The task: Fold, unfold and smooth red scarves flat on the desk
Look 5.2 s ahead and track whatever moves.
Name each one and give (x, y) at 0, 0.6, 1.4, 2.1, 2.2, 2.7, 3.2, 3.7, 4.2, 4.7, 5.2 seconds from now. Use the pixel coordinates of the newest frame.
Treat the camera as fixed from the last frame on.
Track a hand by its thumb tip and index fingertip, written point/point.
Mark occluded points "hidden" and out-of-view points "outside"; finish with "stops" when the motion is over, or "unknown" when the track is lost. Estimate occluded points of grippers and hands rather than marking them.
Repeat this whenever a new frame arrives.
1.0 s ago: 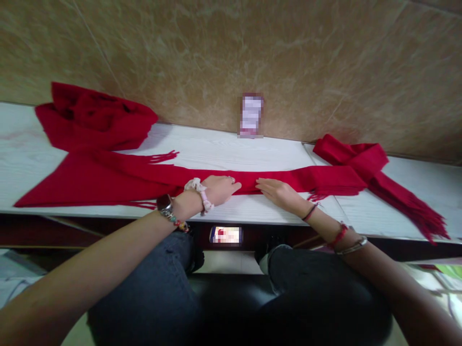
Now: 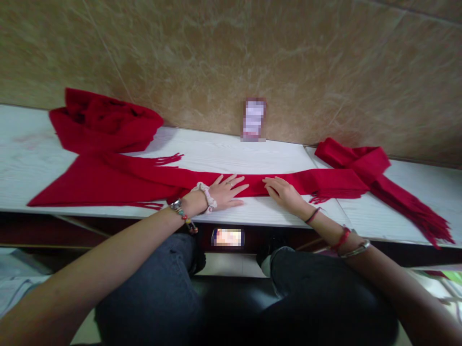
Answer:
long red fringed scarf: (250, 185) (250, 185) (251, 185) (244, 185) (243, 185) (231, 181) (227, 178) (232, 183) (233, 183) (232, 183) (243, 183)
left hand: (243, 200)/(247, 186) (253, 196)/(256, 182) (252, 194)/(256, 182) (203, 194)/(207, 177) (196, 194)/(198, 175) (173, 177)/(181, 170) (160, 178)/(168, 177) (147, 182)/(160, 180) (171, 188)/(180, 190) (203, 187)/(210, 178) (211, 196)/(218, 185)
right hand: (267, 189)/(260, 188) (275, 185)/(270, 175) unknown

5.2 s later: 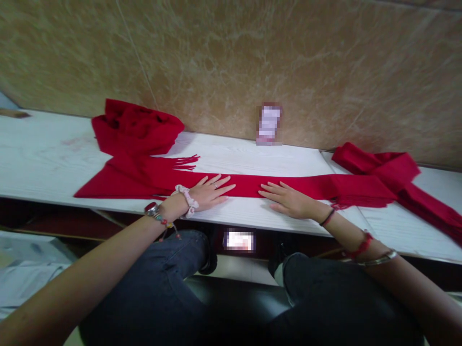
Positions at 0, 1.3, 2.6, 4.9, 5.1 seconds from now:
left hand: (227, 197)/(234, 187) (255, 190)/(257, 177) (237, 185)/(236, 173) (207, 177)/(197, 170) (232, 186)/(231, 174)
right hand: (269, 206)/(257, 192) (268, 186)/(265, 174) (291, 181)/(288, 173) (290, 183)/(288, 173) (270, 182)/(268, 170)

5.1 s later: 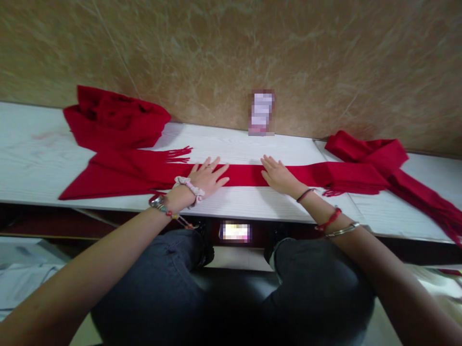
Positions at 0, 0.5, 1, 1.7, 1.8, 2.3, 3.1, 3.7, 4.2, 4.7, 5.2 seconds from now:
left hand: (224, 178)/(223, 167) (213, 181)/(214, 169) (208, 173)/(208, 162) (226, 169)/(228, 160) (229, 167)/(230, 161) (242, 168)/(240, 166) (267, 184)/(268, 181) (261, 182)/(259, 184) (262, 181)/(266, 177) (255, 193)/(264, 185) (241, 165)/(243, 161)
right hand: (263, 173)/(261, 162) (266, 175)/(263, 164) (254, 173)/(251, 161) (246, 179)/(237, 177) (247, 179)/(238, 177) (259, 179)/(258, 181) (309, 183)/(301, 182) (312, 182)/(305, 184) (302, 176)/(295, 167) (280, 186)/(276, 172) (254, 186)/(251, 184)

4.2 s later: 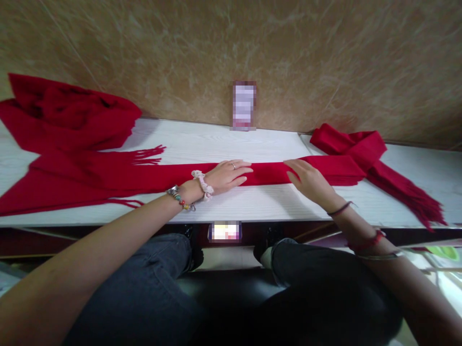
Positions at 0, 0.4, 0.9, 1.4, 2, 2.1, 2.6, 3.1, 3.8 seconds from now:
long red fringed scarf: (238, 174) (239, 175) (231, 178) (233, 174) (268, 136) (288, 130) (284, 172) (281, 172) (254, 168)
left hand: (245, 181)/(251, 176) (239, 194)/(248, 184) (223, 164)/(226, 160) unknown
right hand: (286, 173)/(280, 165) (265, 184)/(261, 170) (237, 187)/(234, 184) (242, 182)/(240, 183) (289, 142)/(277, 135) (316, 130)/(302, 124) (363, 170)/(351, 160) (358, 160)/(353, 150) (313, 155)/(312, 144)

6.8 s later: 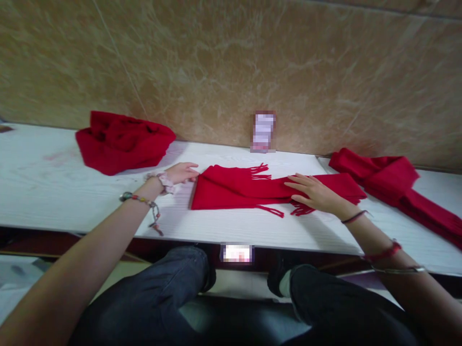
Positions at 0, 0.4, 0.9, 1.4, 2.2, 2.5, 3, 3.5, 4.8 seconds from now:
long red fringed scarf: (276, 191) (291, 188) (287, 189) (289, 192) (282, 187) (280, 184) (270, 188) (268, 186) (266, 183)
left hand: (201, 174)/(198, 166) (225, 167)/(225, 164) (230, 166)/(236, 160) (237, 178)/(245, 181) (231, 151)/(235, 149) (222, 142)/(228, 142) (194, 153)/(186, 151) unknown
right hand: (292, 196)/(283, 185) (268, 189)/(265, 181) (260, 199)/(253, 190) (262, 199)/(255, 193) (272, 198)/(269, 187) (282, 195)/(279, 181) (288, 193)/(282, 181) (292, 191)/(284, 184) (276, 188)/(264, 182)

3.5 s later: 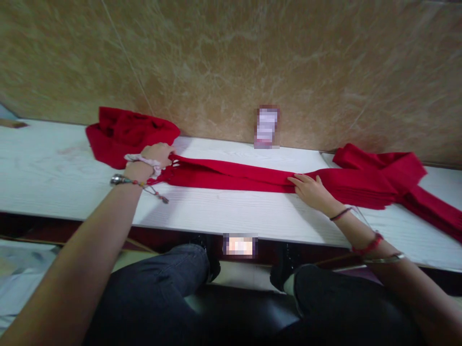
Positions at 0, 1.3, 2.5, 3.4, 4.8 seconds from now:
right hand: (294, 186)/(287, 179) (278, 183)/(267, 177) (279, 181)/(270, 176) (280, 185)/(268, 181) (281, 182)/(272, 175)

